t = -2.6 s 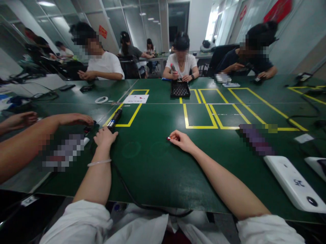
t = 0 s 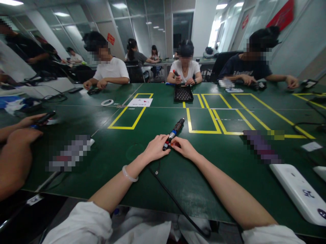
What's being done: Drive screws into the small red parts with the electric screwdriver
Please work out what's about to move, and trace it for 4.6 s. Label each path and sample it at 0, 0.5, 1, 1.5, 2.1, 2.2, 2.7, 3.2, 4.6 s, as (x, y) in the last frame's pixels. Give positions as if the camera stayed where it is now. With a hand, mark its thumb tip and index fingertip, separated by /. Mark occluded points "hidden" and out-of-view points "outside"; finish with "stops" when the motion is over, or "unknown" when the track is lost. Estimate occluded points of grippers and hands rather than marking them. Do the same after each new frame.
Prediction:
black and blue corded electric screwdriver: (174, 134) (174, 133) (163, 130) (123, 126) (116, 123) (117, 122) (115, 126) stops
left hand: (170, 150)/(171, 137) (171, 146)/(172, 134) (159, 143)/(158, 131) (124, 135)/(119, 127) (116, 131)/(111, 132) (119, 129)/(115, 130) (174, 137)/(177, 135) (173, 141)/(174, 138) (173, 142)/(174, 141)

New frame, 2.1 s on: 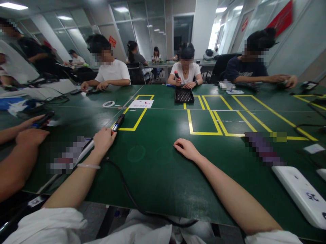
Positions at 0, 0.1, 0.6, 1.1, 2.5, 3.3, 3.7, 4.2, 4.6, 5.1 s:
black and blue corded electric screwdriver: (118, 125) (119, 124) (117, 128) (117, 128) (117, 128) (117, 126) (119, 126) (147, 130) (168, 132) (171, 134)
left hand: (117, 133)/(112, 134) (121, 131)/(117, 132) (175, 139)/(178, 137) (174, 142)/(175, 139) (174, 143)/(176, 143) (122, 135)/(115, 129) (122, 136)/(116, 132) (150, 142)/(146, 132) (168, 147)/(166, 134) (171, 151)/(170, 137)

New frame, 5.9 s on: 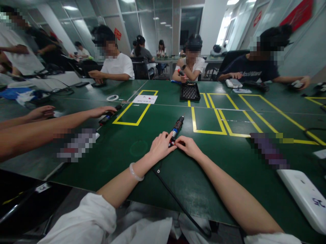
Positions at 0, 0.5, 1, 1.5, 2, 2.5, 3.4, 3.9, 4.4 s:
black and blue corded electric screwdriver: (175, 131) (167, 128) (128, 122) (119, 119) stops
left hand: (175, 146)/(174, 133) (164, 142)/(164, 130) (129, 131)/(125, 123) (120, 129)/(114, 123) (149, 126)/(148, 126) (178, 143)/(179, 137) (176, 141)/(177, 139) (177, 142)/(177, 141) (174, 138)/(176, 138)

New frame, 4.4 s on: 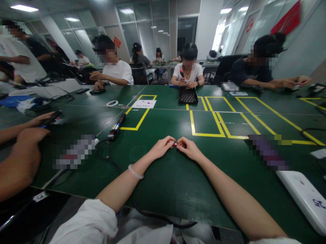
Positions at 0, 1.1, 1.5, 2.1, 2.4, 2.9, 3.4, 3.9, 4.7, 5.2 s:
black and blue corded electric screwdriver: (117, 126) (121, 124) (143, 126) (172, 134) (174, 136) (175, 136) (172, 134) (141, 129) (122, 125) (122, 126)
left hand: (173, 142)/(175, 142) (122, 136)/(117, 132) (145, 138)/(141, 130) (171, 150)/(171, 137) (173, 152)/(174, 139) (176, 152)/(174, 138) (171, 149)/(170, 136) (141, 139)/(138, 129) (124, 134)/(119, 127) (147, 131)/(146, 131)

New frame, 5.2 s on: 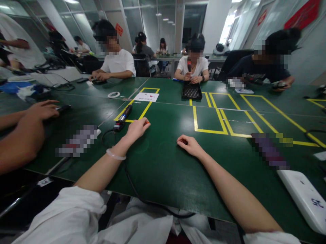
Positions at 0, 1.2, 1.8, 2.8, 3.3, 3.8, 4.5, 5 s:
black and blue corded electric screwdriver: (123, 117) (123, 117) (123, 117) (123, 117) (123, 117) (125, 116) (150, 121) (175, 128)
left hand: (149, 124)/(148, 124) (178, 139)/(178, 137) (179, 140)/(180, 138) (178, 138)/(180, 136) (163, 126)/(164, 120) (127, 128)/(120, 123) (152, 133)/(146, 127) (173, 144)/(171, 134)
right hand: (178, 143)/(178, 144) (179, 141)/(179, 139) (181, 138)/(181, 139) (181, 138)/(181, 138) (179, 140)/(180, 139) stops

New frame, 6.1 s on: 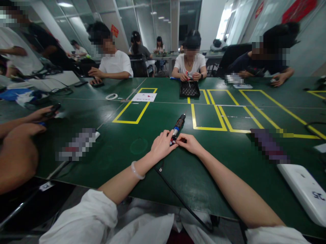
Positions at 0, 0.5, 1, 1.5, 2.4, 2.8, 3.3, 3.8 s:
black and blue corded electric screwdriver: (177, 129) (171, 127) (132, 121) (119, 120) stops
left hand: (177, 144)/(175, 132) (168, 142)/(167, 129) (131, 133)/(128, 124) (118, 131)/(114, 126) (178, 138)/(176, 136) stops
right hand: (176, 143)/(178, 143) (177, 142)/(176, 141) (178, 142)/(177, 143) (177, 142)/(176, 143) (177, 141)/(177, 138) (177, 140)/(178, 138) (178, 140)/(178, 138) (178, 139)/(179, 136)

